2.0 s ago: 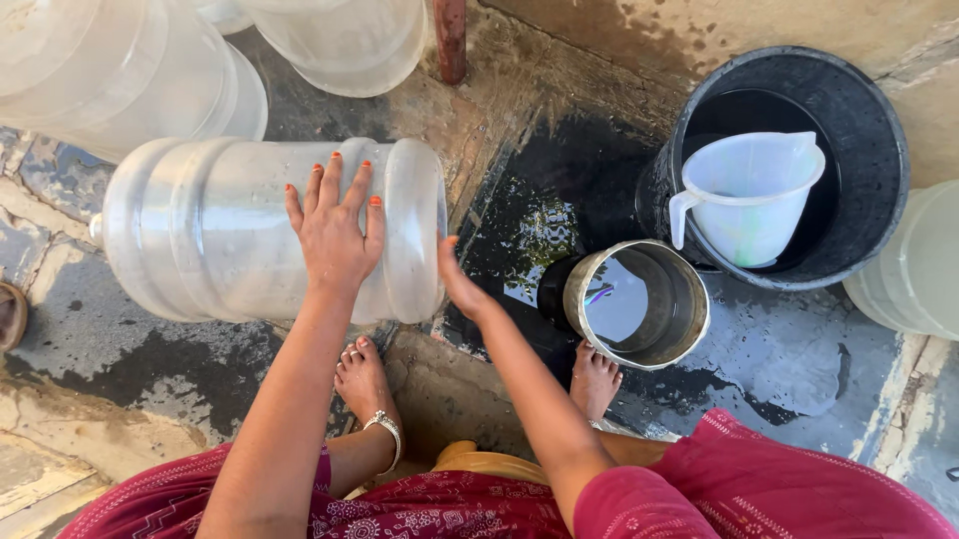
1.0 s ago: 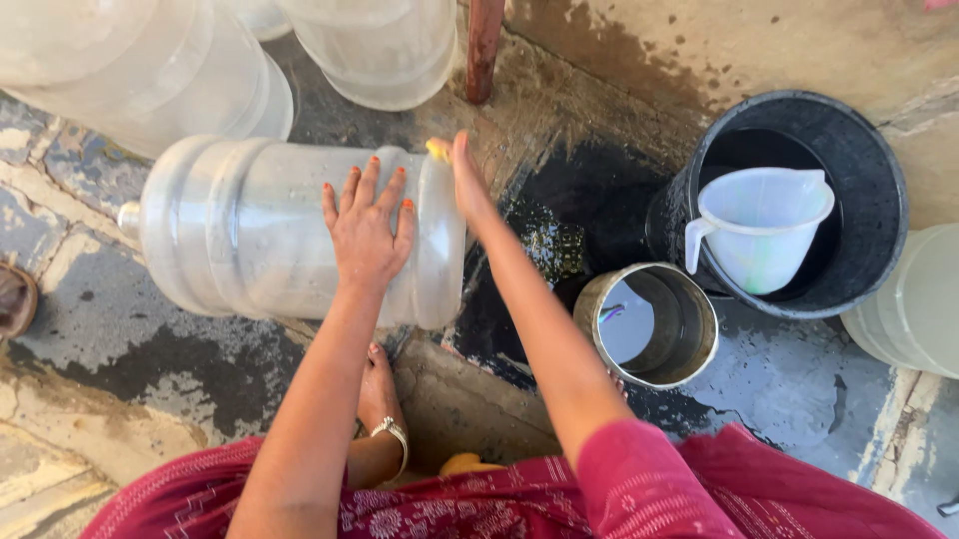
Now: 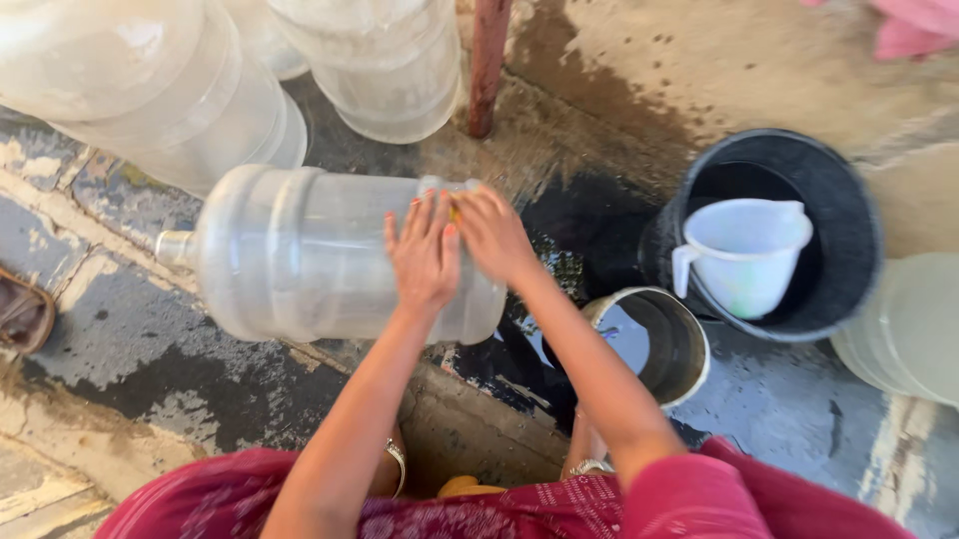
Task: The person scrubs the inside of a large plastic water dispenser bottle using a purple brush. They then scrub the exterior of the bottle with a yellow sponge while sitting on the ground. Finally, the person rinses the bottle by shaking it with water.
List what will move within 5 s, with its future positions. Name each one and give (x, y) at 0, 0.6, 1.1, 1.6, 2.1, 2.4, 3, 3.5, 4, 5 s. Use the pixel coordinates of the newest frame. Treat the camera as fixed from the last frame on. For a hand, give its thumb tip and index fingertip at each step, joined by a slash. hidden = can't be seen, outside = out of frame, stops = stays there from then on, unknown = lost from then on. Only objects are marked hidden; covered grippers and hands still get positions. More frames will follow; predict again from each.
large clear plastic water bottle: (345, 255) (402, 261) (406, 275) (428, 270) (447, 253) (438, 253) (440, 262) (431, 263) (440, 261) (437, 251)
yellow sponge: (457, 208) (507, 275) (482, 197) (522, 226) (437, 278) (442, 260) (453, 221) (557, 217) (527, 263) (600, 245)
left hand: (450, 226)/(441, 192) (327, 230)/(289, 198) (311, 247)/(275, 219) (331, 234)/(306, 208) (351, 231)/(319, 212) (317, 258)/(302, 246) (338, 241)/(305, 218) (338, 235)/(304, 215) (338, 230)/(306, 208) (332, 258)/(297, 246)
right hand: (460, 226)/(456, 199) (498, 314)/(490, 269) (422, 198)/(468, 180) (485, 254)/(530, 208) (419, 332)/(438, 275) (591, 244)/(602, 244) (399, 270)/(443, 218) (515, 245)/(568, 203) (511, 285)/(510, 261) (573, 238)/(594, 240)

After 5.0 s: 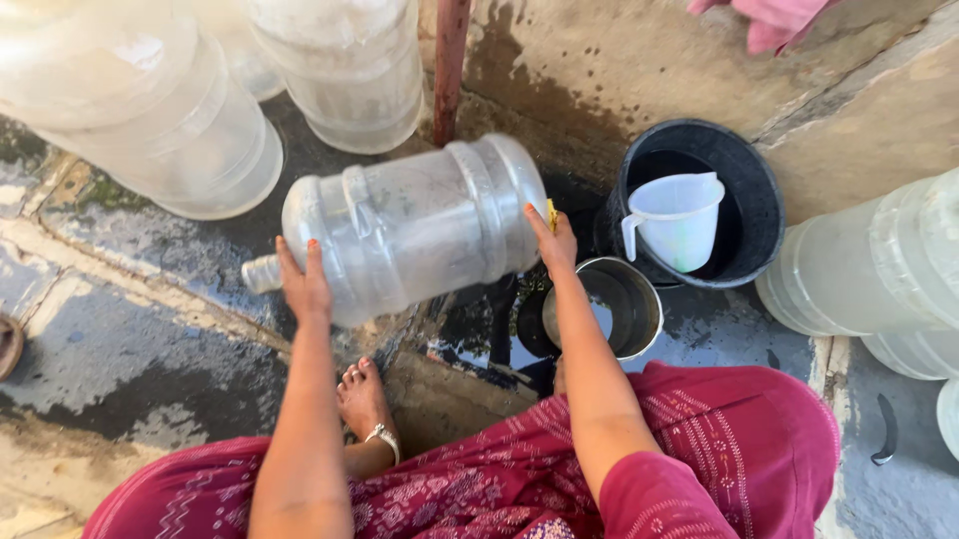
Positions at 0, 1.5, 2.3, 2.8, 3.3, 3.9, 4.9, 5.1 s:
large clear plastic water bottle: (409, 229) (407, 235) (420, 218) (423, 248) (429, 242) (428, 239) (423, 241) (416, 225)
yellow sponge: (550, 214) (525, 202) (537, 197) (555, 183) (373, 236) (380, 271) (532, 215) (559, 202)
left hand: (312, 239)/(274, 234) (311, 217)/(272, 215) (295, 250)/(290, 237) (334, 238)/(281, 256) (327, 234)/(292, 225) (326, 224)/(290, 216) (304, 230)/(292, 219) (298, 262)/(286, 251)
right hand: (527, 207)/(544, 213) (490, 233)/(521, 194) (513, 225)/(544, 193) (518, 182)/(568, 178) (358, 292)/(366, 239) (355, 347)/(365, 282) (497, 250)/(521, 216) (523, 213)/(554, 195)

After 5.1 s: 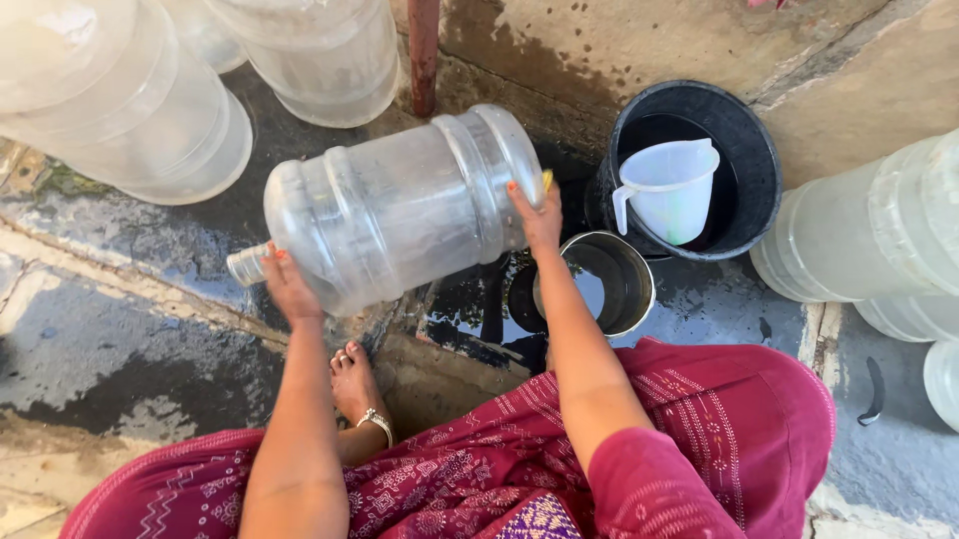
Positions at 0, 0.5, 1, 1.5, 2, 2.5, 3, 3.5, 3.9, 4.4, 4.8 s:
large clear plastic water bottle: (402, 210) (408, 237) (406, 237) (409, 235) (405, 236) (402, 236) (406, 233) (401, 221) (406, 236) stops
yellow sponge: (547, 181) (519, 170) (473, 191) (337, 220) (352, 238) (372, 184) (446, 200) (544, 193) (541, 183) (354, 241) (465, 214)
left hand: (282, 251)/(270, 242) (314, 222)/(263, 228) (314, 223)/(265, 228) (309, 225)/(270, 223) (306, 221)/(270, 220) (302, 224)/(267, 224) (303, 222)/(267, 222) (287, 225)/(255, 225) (322, 232)/(283, 223) (311, 223)/(297, 216) (315, 220)/(300, 213)
right hand: (510, 194)/(542, 174) (464, 189)/(510, 166) (446, 222)/(478, 181) (335, 253)/(331, 220) (338, 282)/(337, 239) (339, 215)/(370, 180) (405, 244)/(440, 204) (509, 216)/(549, 183) (513, 182)/(552, 184) (352, 291)/(363, 234) (415, 241)/(461, 201)

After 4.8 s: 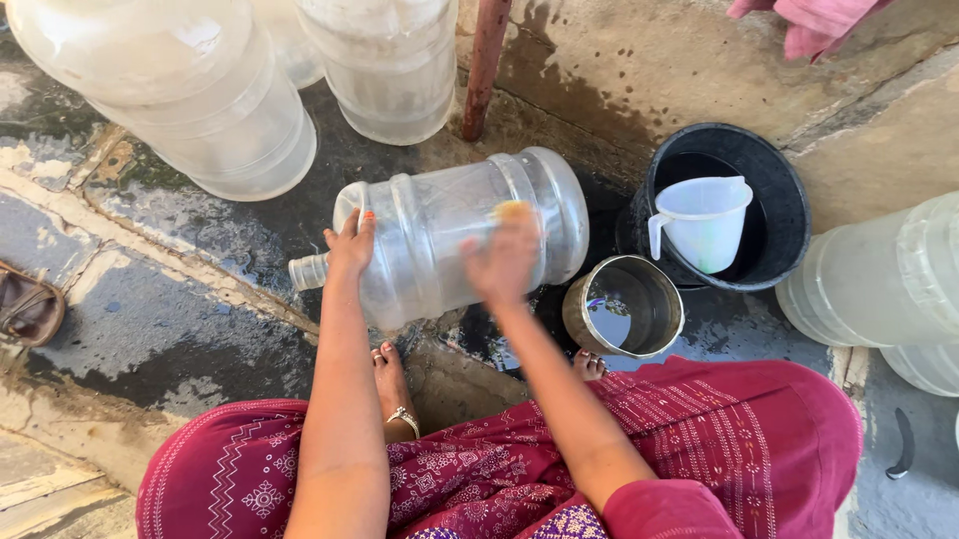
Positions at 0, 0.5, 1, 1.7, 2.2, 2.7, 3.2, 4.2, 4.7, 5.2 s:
yellow sponge: (512, 216) (576, 213) (574, 191) (548, 195) (532, 235) (585, 199) (414, 232) (498, 184) (576, 211) (581, 190)
left hand: (369, 213)/(353, 208) (352, 229)/(336, 218) (357, 223)/(318, 235) (358, 208)/(321, 216) (359, 214)/(324, 216) (369, 224)/(320, 225) (366, 220)/(318, 218) (369, 213)/(321, 210) (341, 218)/(314, 219) (361, 229)/(319, 232)
right hand: (465, 237)/(509, 204) (544, 232)/(586, 206) (557, 178)/(585, 186) (512, 222)/(551, 187) (502, 264)/(535, 223) (574, 184)/(589, 202) (394, 286)/(413, 228) (445, 208)/(495, 174) (530, 240)/(585, 208) (546, 183)/(589, 185)

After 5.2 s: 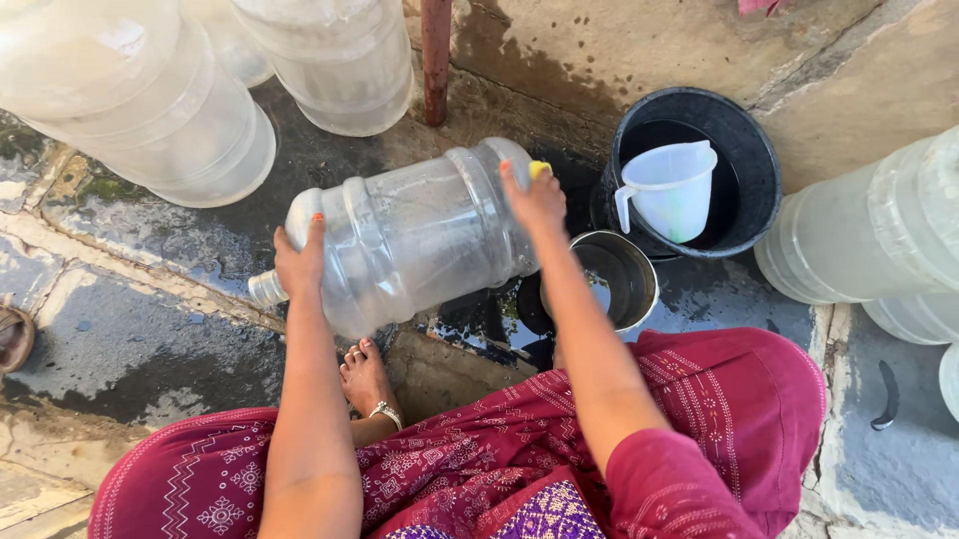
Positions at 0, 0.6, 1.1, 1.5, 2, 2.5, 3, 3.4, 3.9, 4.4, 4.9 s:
large clear plastic water bottle: (409, 237) (412, 232) (421, 231) (408, 230) (345, 208) (371, 238) (415, 222) (386, 216) (310, 214) (326, 210) (354, 218)
yellow sponge: (539, 171) (515, 194) (430, 243) (444, 224) (474, 185) (339, 104) (333, 208) (451, 250) (499, 330) stops
left hand: (319, 223)/(277, 229) (318, 207)/(279, 208) (291, 223)/(276, 233) (262, 241)/(267, 244) (304, 144)/(248, 112) (409, 203)/(360, 166) (481, 187)/(415, 140) (419, 169)/(365, 138) (291, 158)/(216, 116) (260, 231)/(180, 168) (219, 241)/(153, 182)
right hand: (503, 165)/(550, 165) (483, 230)/(515, 189) (424, 299)/(438, 274) (556, 190)/(532, 197) (482, 219)/(488, 194) (374, 121)/(351, 92) (321, 270)/(338, 197) (461, 271)/(449, 257) (509, 225)/(516, 210) (562, 203)/(529, 171) (644, 214)/(609, 157)

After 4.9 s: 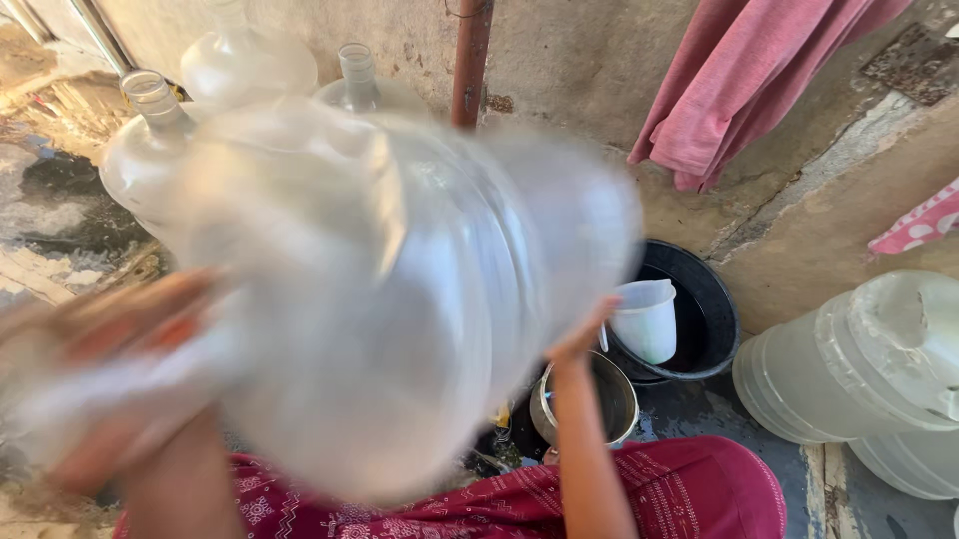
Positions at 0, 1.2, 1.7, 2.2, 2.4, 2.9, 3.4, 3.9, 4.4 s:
large clear plastic water bottle: (397, 284) (376, 269) (374, 287) (334, 287) (364, 280) (385, 262) (344, 291) (363, 322) (418, 310)
left hand: (320, 281)/(293, 244) (212, 267)/(179, 206) (259, 250)/(234, 221) (250, 258)/(226, 232) (262, 254)/(239, 228) (265, 252)/(243, 226) (248, 258)/(226, 235) (260, 251)/(238, 230) (322, 236)/(300, 220)
right hand: (609, 305)/(585, 266) (611, 274)/(574, 266) (614, 292)/(588, 267) (605, 299)/(581, 277) (609, 305)/(595, 278) (633, 303)/(614, 274) (667, 293)/(591, 278) (561, 323)/(526, 319) (552, 326)/(536, 315)

